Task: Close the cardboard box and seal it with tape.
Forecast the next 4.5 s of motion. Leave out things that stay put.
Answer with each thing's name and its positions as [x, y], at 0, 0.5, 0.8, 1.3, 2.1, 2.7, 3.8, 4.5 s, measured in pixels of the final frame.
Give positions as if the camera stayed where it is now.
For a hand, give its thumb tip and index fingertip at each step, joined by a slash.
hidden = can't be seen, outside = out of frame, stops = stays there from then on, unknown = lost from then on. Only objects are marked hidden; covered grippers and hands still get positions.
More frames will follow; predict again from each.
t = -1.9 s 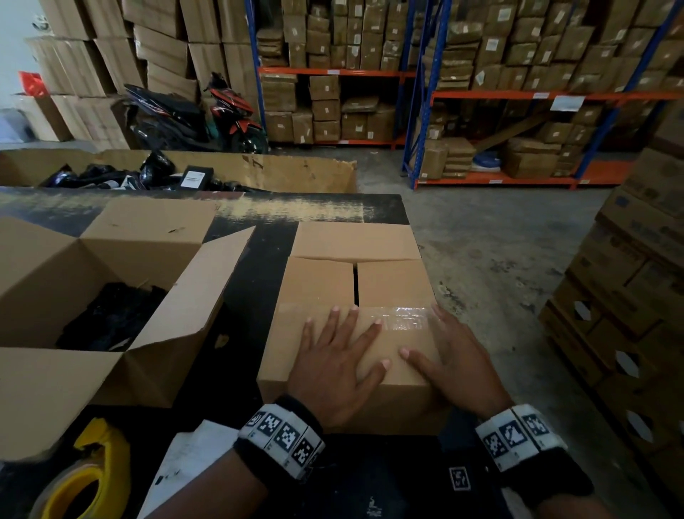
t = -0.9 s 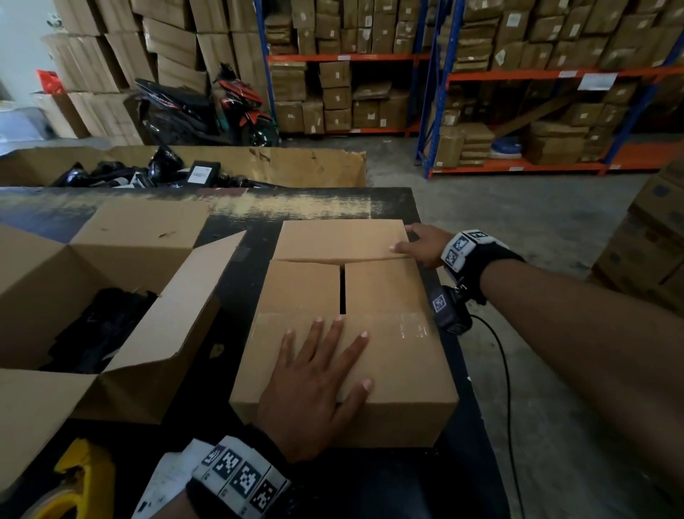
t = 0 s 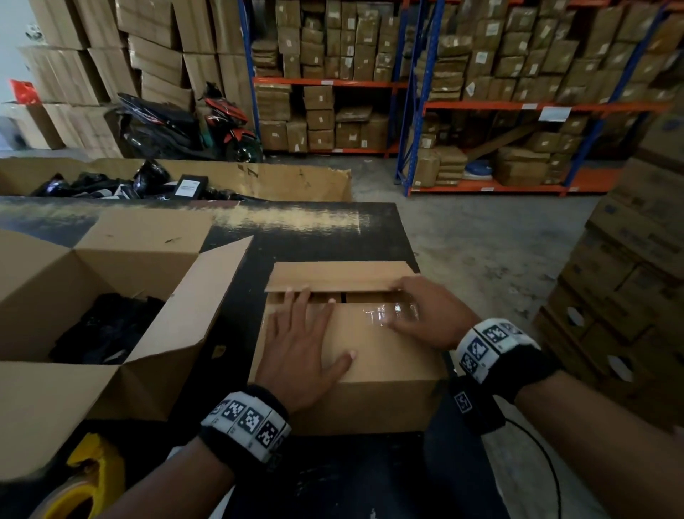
small brown cardboard box: [348, 342] [347, 351] [349, 371] [348, 377] [340, 381] [351, 386] [339, 392] [330, 389]
yellow tape dispenser: [88, 484] [88, 484] [88, 484] [88, 484] [88, 484] [88, 484] [88, 484] [104, 477]
left hand: [354, 350]/[332, 302] [332, 350]/[312, 303] [337, 379]/[317, 322] [336, 380]/[316, 324] [329, 374]/[316, 325] [325, 373]/[312, 329] [279, 410]/[277, 359] outside/[79, 477]
right hand: [383, 317]/[389, 285] [372, 346]/[384, 308] [373, 375]/[390, 330] [361, 377]/[378, 329] [353, 373]/[370, 329] [353, 375]/[369, 331] [310, 386]/[327, 340] [283, 388]/[311, 340]

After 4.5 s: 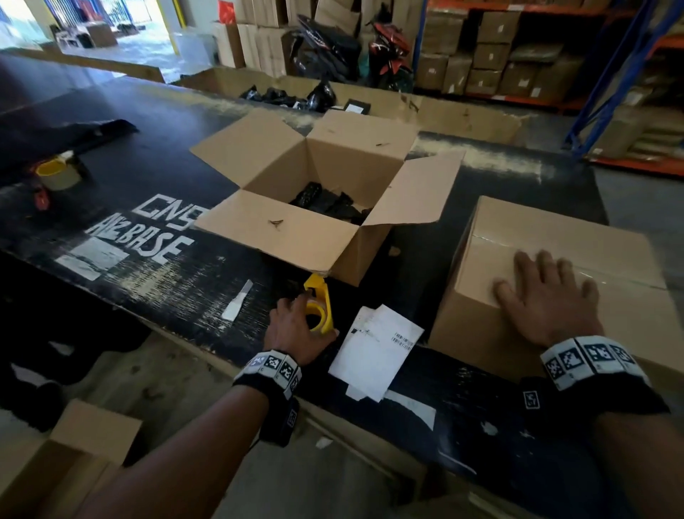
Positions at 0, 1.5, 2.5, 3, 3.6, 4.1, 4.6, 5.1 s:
small brown cardboard box: [556, 291] [580, 299] stops
yellow tape dispenser: [316, 306] [613, 253] [641, 222] [612, 228] [608, 223] [606, 225] [609, 232] [605, 236]
left hand: [338, 333]/[311, 297] [631, 298]/[596, 224] [563, 302]/[546, 256] [534, 239]/[527, 220] [543, 207]/[541, 197] [532, 216]/[536, 199] [522, 224]/[519, 208] [493, 223]/[484, 210]
right hand: [499, 280]/[523, 253] [611, 258]/[615, 243] [635, 217]/[643, 197] [611, 238]/[614, 213] [613, 235]/[609, 206] [602, 237]/[593, 187] [612, 238]/[588, 193] [604, 236]/[563, 200]

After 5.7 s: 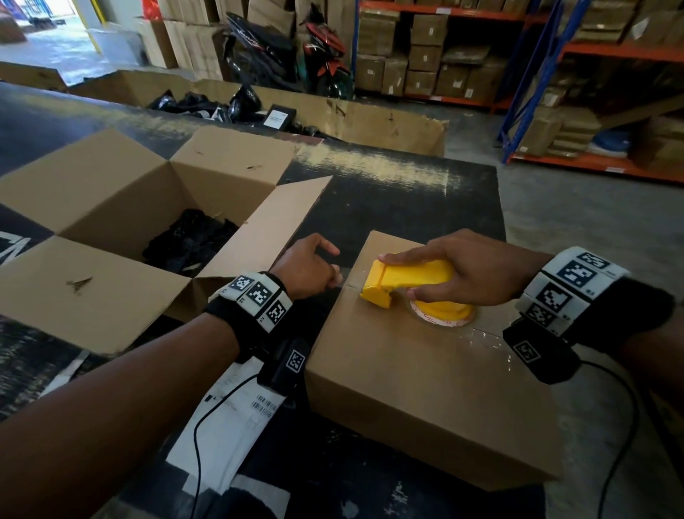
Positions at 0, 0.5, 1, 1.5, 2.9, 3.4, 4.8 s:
small brown cardboard box: [430, 362] [430, 362] [432, 360] [437, 355] [451, 357] [458, 360] [471, 363]
yellow tape dispenser: [419, 288] [419, 288] [422, 289] [559, 327] outside outside [590, 287]
left hand: [339, 269]/[337, 252] [338, 286]/[341, 264] [365, 300]/[374, 263] [363, 301]/[373, 264] [482, 392]/[462, 300] [489, 398]/[462, 301] [534, 482]/[573, 396]
right hand: [407, 287]/[379, 247] [407, 287]/[379, 248] [412, 290]/[382, 247] [558, 347]/[517, 286] [676, 407]/[630, 336] [683, 407]/[632, 343] [578, 284]/[594, 235]

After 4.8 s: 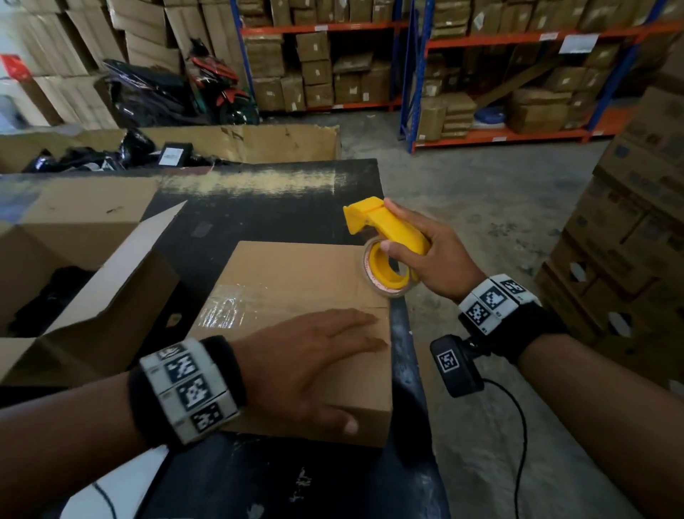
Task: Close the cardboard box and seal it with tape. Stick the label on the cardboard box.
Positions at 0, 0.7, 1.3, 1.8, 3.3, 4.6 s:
small brown cardboard box: [299, 337] [284, 323] [269, 324] [270, 327] [279, 317] [279, 317]
yellow tape dispenser: [387, 244] [336, 270] outside outside outside outside
white barcode label: [120, 487] [120, 487] [120, 487] [120, 487] [143, 466] outside
left hand: [354, 421]/[386, 338] [322, 376]/[332, 311] [233, 375]/[253, 316] [234, 377]/[252, 317] [100, 488]/[111, 456] outside/[15, 461]
right hand: [385, 244]/[389, 201] [370, 256]/[378, 208] [328, 460]/[338, 422] [349, 500]/[360, 449] [142, 469]/[148, 470] [48, 512]/[58, 509]

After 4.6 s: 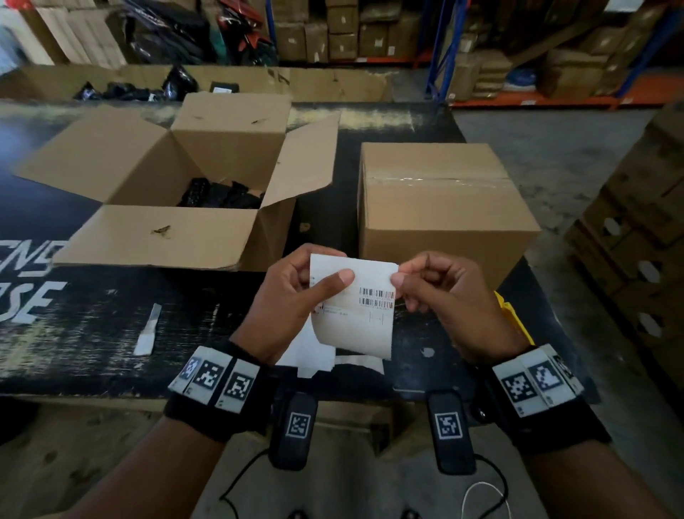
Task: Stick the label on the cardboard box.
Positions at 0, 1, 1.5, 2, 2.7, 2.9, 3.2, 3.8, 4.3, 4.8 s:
white barcode label: [354, 305] [383, 306] [391, 303] [398, 301] [390, 297] [391, 299] [394, 296] [393, 294] [417, 275] [427, 296]
left hand: [343, 274]/[341, 260] [379, 273]/[372, 249] [384, 269]/[379, 247] [389, 269]/[387, 246] [382, 265]/[381, 241] [384, 266]/[383, 242] [387, 265]/[385, 242] [386, 263]/[385, 241] [410, 260]/[401, 250] [403, 263]/[403, 253]
right hand: [399, 279]/[398, 281] [435, 269]/[430, 276] [440, 266]/[439, 273] [439, 264]/[443, 275] [435, 262]/[435, 270] [437, 263]/[436, 271] [436, 262]/[437, 269] [431, 257]/[433, 265] [426, 248]/[424, 256] [418, 254]/[414, 259]

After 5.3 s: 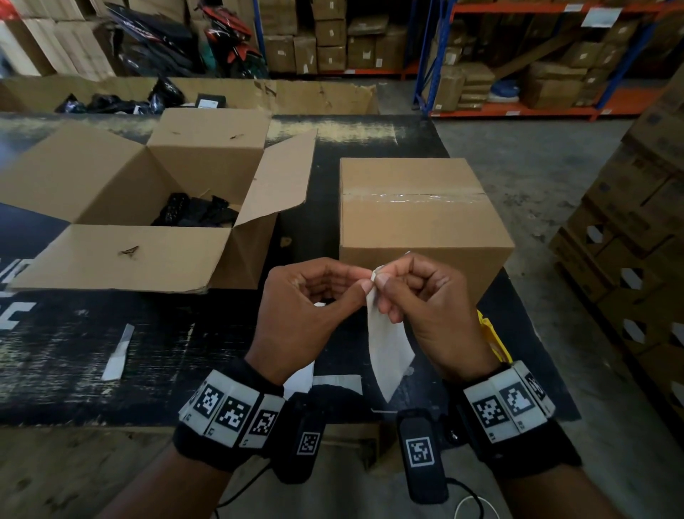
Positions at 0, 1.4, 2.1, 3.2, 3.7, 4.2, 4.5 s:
white barcode label: [387, 337] [379, 328] [374, 317] [344, 303] [307, 277] [338, 286] [359, 277]
white label backing sheet: hidden hidden hidden [391, 315] [417, 284] [408, 337] [400, 356]
left hand: [363, 284]/[366, 274] [357, 281]/[363, 279] [352, 283]/[354, 281] [318, 289]/[314, 269] [253, 276]/[244, 256] [288, 275]/[285, 255] [309, 266]/[304, 247]
right hand: [381, 278]/[376, 283] [377, 282]/[375, 287] [365, 286]/[372, 288] [404, 289]/[409, 288] [466, 288]/[473, 285] [412, 316]/[409, 318] [409, 312]/[405, 306]

